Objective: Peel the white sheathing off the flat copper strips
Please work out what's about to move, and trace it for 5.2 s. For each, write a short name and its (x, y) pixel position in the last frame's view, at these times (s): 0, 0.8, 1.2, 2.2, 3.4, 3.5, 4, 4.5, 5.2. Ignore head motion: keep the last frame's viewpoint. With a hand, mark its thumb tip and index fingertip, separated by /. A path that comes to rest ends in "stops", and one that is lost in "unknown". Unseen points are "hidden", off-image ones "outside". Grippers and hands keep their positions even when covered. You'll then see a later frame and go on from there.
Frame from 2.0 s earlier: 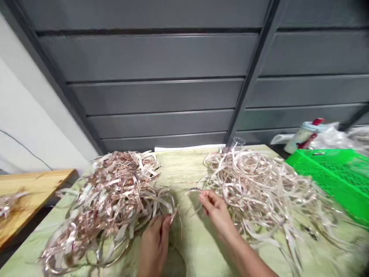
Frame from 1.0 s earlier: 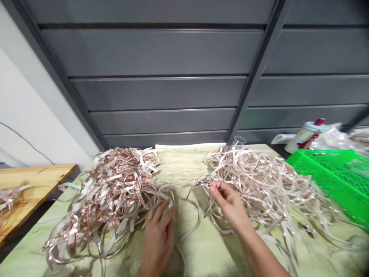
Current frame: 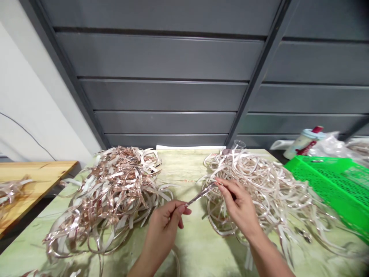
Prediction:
white-sheathed copper strip: (197, 197) (196, 233) (192, 214) (192, 216) (193, 218) (184, 203) (186, 208) (184, 232) (180, 199)
left hand: (183, 205)/(189, 208) (191, 210)/(194, 224) (188, 210)/(190, 222) (190, 212)/(191, 221) (177, 201)/(180, 209) (181, 204)/(185, 207) (184, 209)/(187, 208) (181, 204)/(183, 214) (167, 202)/(164, 190)
right hand: (220, 186)/(216, 179) (197, 234)/(190, 210) (196, 215)/(195, 223) (196, 214)/(194, 224) (197, 210)/(195, 208) (193, 212)/(189, 211) (188, 211)/(182, 211) (189, 205)/(189, 215) (193, 198)/(193, 207)

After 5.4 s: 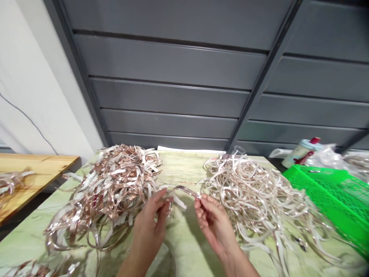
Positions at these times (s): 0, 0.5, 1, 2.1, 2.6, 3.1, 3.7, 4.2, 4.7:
white-sheathed copper strip: (183, 190) (183, 193) (184, 197) (185, 210) (186, 213) (187, 208) (186, 202) (189, 218) (188, 209)
left hand: (168, 207)/(168, 193) (178, 225)/(182, 216) (187, 202)/(189, 197) (190, 218)/(189, 217) (190, 215)/(190, 218) (185, 211)/(187, 214) (184, 209)/(188, 204) (199, 236)/(193, 207) (192, 206)/(197, 208)
right hand: (200, 198)/(200, 201) (197, 204)/(194, 208) (191, 208)/(190, 205) (188, 199)/(190, 205) (189, 202)/(189, 207) (192, 194)/(187, 194) (189, 210)/(186, 204) (197, 211)/(196, 215) (199, 207)/(198, 211)

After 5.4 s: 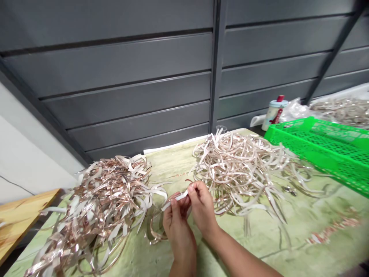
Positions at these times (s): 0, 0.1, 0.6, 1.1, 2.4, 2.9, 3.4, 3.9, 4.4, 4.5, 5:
white-sheathed copper strip: (180, 197) (181, 197) (183, 197) (180, 199) (178, 194) (175, 196) (162, 194) (171, 199) (178, 196) (178, 195) (181, 198)
left hand: (175, 197)/(181, 195) (174, 197)/(179, 196) (181, 195)/(186, 193) (173, 193)/(175, 193) (180, 194)/(178, 189) (170, 196)/(168, 193) (158, 197)/(158, 192) (176, 197)/(174, 191) (169, 197)/(172, 193) (168, 195)/(172, 192) (173, 195)/(174, 194)
right hand: (190, 185)/(191, 192) (191, 183)/(194, 190) (189, 184)/(192, 191) (189, 192)/(187, 185) (187, 185)/(190, 194) (186, 187)/(189, 193) (178, 195)/(179, 200) (179, 196)/(183, 202) (189, 188)/(193, 197) (190, 187)/(193, 197) (189, 187)/(192, 191)

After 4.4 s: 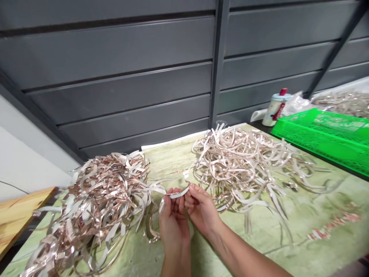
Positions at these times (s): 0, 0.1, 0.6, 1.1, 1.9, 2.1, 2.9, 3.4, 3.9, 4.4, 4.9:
white-sheathed copper strip: (178, 195) (178, 194) (181, 196) (170, 193) (177, 194) (179, 195) (173, 196) (164, 198) (172, 197) (194, 210) (237, 199)
left hand: (168, 195)/(171, 191) (168, 193)/(172, 190) (173, 194)/(173, 192) (164, 193)/(164, 190) (176, 194)/(177, 191) (176, 194)/(178, 192) (162, 193)/(163, 193) (152, 195)/(157, 194) (165, 194)/(172, 196) (189, 204)/(195, 195) (166, 193)/(165, 186)
right hand: (189, 186)/(194, 195) (190, 186)/(194, 196) (189, 185)/(193, 189) (180, 192)/(183, 195) (186, 187)/(188, 198) (184, 190)/(187, 201) (190, 186)/(192, 192) (197, 231)/(188, 223) (177, 199)/(176, 207) (193, 200)/(203, 214) (359, 235)/(348, 244)

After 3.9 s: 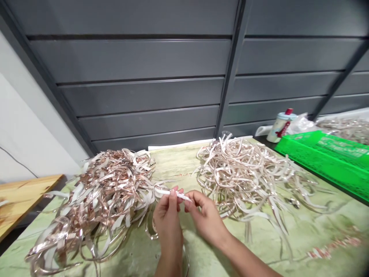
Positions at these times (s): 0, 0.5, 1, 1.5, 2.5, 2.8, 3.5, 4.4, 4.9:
white-sheathed copper strip: (179, 195) (201, 208) (243, 201) (295, 194) (277, 239) hidden hidden hidden hidden
left hand: (173, 191)/(179, 194) (196, 203)/(203, 195) (177, 189)/(175, 183) (249, 195)/(251, 180) (248, 240)/(254, 228) unknown
right hand: (184, 197)/(183, 205) (201, 199)/(210, 213) (350, 236)/(340, 243) (326, 181)/(299, 192) outside/(272, 232) outside outside (144, 216)/(146, 211) (178, 226)/(177, 233)

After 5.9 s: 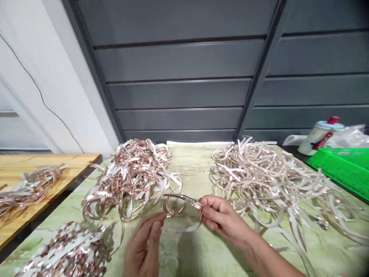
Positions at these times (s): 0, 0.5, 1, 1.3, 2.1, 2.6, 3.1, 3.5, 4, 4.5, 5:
white-sheathed copper strip: (197, 205) (209, 190) (205, 192) (204, 198) (201, 195) (206, 216) (208, 224) (194, 198) (198, 194) (197, 199) (195, 202)
left hand: (158, 225)/(165, 218) (181, 194)/(180, 189) (191, 177)/(191, 174) (197, 177)/(194, 178) (192, 177)/(191, 177) (201, 182)/(199, 180) (201, 184)/(202, 185) (194, 185)/(196, 189) (195, 184)/(196, 189) (196, 184)/(198, 188) (194, 189)/(195, 194)
right hand: (202, 209)/(203, 214) (217, 195)/(217, 201) (213, 202)/(211, 208) (207, 208)/(203, 216) (206, 201)/(211, 208) (203, 189)/(203, 199) (203, 193)/(205, 204) (198, 200)/(199, 210) unknown

